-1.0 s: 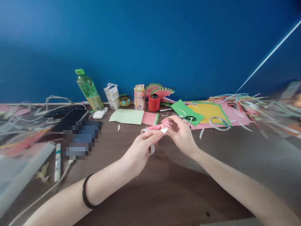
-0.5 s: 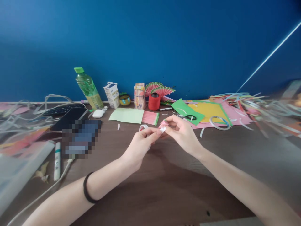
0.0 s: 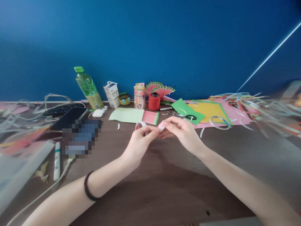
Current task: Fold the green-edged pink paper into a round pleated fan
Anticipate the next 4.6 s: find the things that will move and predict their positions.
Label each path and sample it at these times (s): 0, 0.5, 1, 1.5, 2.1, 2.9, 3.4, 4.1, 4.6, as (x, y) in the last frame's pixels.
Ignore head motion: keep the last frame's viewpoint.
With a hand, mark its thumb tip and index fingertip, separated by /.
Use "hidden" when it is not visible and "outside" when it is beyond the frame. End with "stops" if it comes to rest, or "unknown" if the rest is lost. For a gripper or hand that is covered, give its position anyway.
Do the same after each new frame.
white tape roll: (141, 128) (140, 128) (140, 128) (140, 129) (140, 129) (142, 129) (147, 143) stops
left hand: (161, 129)/(162, 134) (161, 129)/(161, 136) (161, 128)/(160, 136) (161, 129)/(160, 137) (162, 129)/(159, 138) (164, 131)/(164, 134) (164, 134)/(162, 134) (163, 133)/(158, 139) (161, 131)/(159, 140)

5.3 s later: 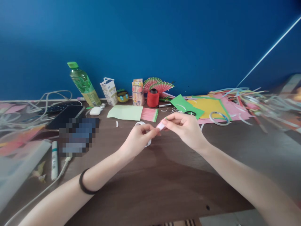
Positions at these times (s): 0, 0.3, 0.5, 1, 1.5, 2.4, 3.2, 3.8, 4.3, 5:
white tape roll: (144, 135) (144, 135) (143, 134) (146, 139) (147, 142) (146, 140) (145, 141) (145, 140) (149, 146) (152, 150)
left hand: (160, 128)/(158, 138) (160, 128)/(157, 138) (160, 128)/(157, 138) (162, 130)/(159, 137) (162, 133)/(159, 134) (160, 130)/(158, 139) (160, 130)/(158, 139) (159, 130)/(157, 140) (162, 137)/(162, 136) (164, 136)/(162, 142)
right hand: (164, 122)/(162, 125) (163, 123)/(162, 125) (162, 124)/(161, 126) (161, 124)/(165, 125) (163, 122)/(165, 124) (162, 123)/(163, 124) (163, 124)/(163, 123) (158, 130)/(158, 127) (161, 125)/(162, 128) (162, 123)/(164, 126)

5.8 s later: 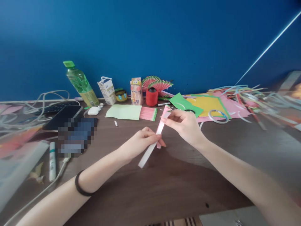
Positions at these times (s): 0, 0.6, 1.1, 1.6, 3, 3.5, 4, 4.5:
white tape roll: (148, 154) (148, 165) (148, 166) (147, 164) (146, 162) (147, 163) (149, 161) (154, 165)
left hand: (161, 135)/(164, 147) (162, 133)/(162, 153) (161, 134)/(164, 150) (161, 133)/(164, 150) (160, 133)/(165, 150) (160, 132)/(164, 150) (161, 132)/(165, 147) (165, 136)/(168, 149)
right hand: (162, 120)/(163, 122) (163, 120)/(164, 122) (162, 120)/(163, 120) (162, 120)/(162, 120) (162, 121)/(163, 121) (162, 122)/(161, 122) (157, 125)/(157, 125) (160, 120)/(161, 122)

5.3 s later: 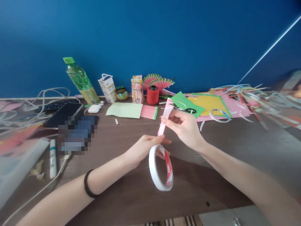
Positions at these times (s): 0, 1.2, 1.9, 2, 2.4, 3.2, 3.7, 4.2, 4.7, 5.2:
pink pleated paper: (166, 116) (166, 115) (170, 110) (170, 111) (174, 109) (174, 109) (175, 109) (173, 105) (173, 105) (188, 102)
white tape roll: (161, 168) (157, 165) (161, 159) (157, 156) (158, 154) (156, 154) (157, 154) (156, 151) (155, 150) (153, 148)
left hand: (166, 134)/(171, 145) (165, 134)/(170, 147) (163, 130)/(171, 143) (164, 134)/(171, 142) (161, 134)/(170, 140) (162, 132)/(168, 141) (165, 131)/(168, 142) (162, 128)/(167, 139) (161, 129)/(165, 137) (159, 129)/(163, 135)
right hand: (162, 120)/(163, 121) (162, 120)/(162, 121) (160, 122)/(160, 122) (161, 121)/(161, 121) (166, 115)/(166, 116) (165, 114)/(166, 115) (166, 114)/(166, 114) (166, 112)/(162, 114) (159, 125)/(158, 118) (162, 121)/(162, 119)

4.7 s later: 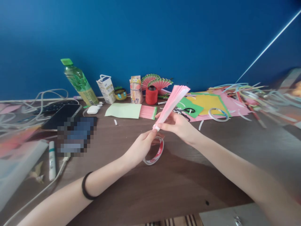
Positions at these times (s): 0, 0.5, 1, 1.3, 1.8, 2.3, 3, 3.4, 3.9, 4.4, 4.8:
pink pleated paper: (172, 105) (186, 102) (187, 102) (186, 101) (180, 101) (172, 102) (162, 99) (161, 104) (159, 102) (154, 91) (146, 87)
white tape roll: (154, 150) (151, 148) (153, 148) (152, 148) (151, 148) (156, 151) (152, 147) (153, 147) (152, 144) (150, 140) (146, 136)
black-handled scissors: (184, 112) (184, 112) (184, 112) (184, 112) (184, 112) (184, 112) (184, 112) (185, 112) (189, 104) (183, 107) hidden
left hand: (159, 129)/(164, 137) (157, 130)/(161, 135) (158, 130)/(162, 135) (158, 129)/(162, 133) (157, 129)/(160, 134) (161, 134)/(156, 132) (156, 129)/(160, 128) (156, 130)/(160, 128) (155, 128)/(158, 126) (149, 122)/(155, 118) (145, 121)/(149, 112)
right hand: (157, 125)/(156, 118) (161, 122)/(160, 119) (161, 120)/(161, 117) (160, 121)/(161, 117) (157, 125)/(158, 117) (159, 124)/(158, 117) (187, 110)/(182, 107) (185, 111)/(185, 110) (188, 107)/(185, 103) (179, 107)/(172, 112) (184, 115)/(170, 115)

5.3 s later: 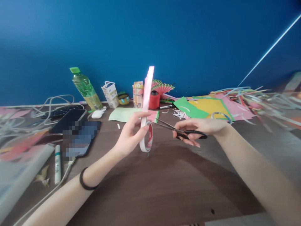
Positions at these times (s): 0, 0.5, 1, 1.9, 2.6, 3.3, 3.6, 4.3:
pink pleated paper: (148, 92) (155, 92) (159, 92) (159, 95) (159, 93) (159, 94) (163, 94) (162, 96)
white tape roll: (146, 137) (149, 140) (149, 141) (148, 140) (149, 139) (149, 141) (150, 142) (150, 143)
left hand: (148, 125)/(151, 116) (153, 131)/(156, 120) (155, 134)/(158, 120) (157, 138)/(158, 122) (158, 139)/(158, 122) (158, 139)/(159, 120) (161, 143)/(162, 123) (161, 143)/(162, 123)
right hand: (188, 139)/(175, 138) (187, 137)/(175, 139) (186, 137)/(173, 140) (184, 138)/(172, 138) (184, 137)/(172, 139) (184, 136)/(173, 139) (182, 138)/(171, 140) (180, 138)/(170, 141)

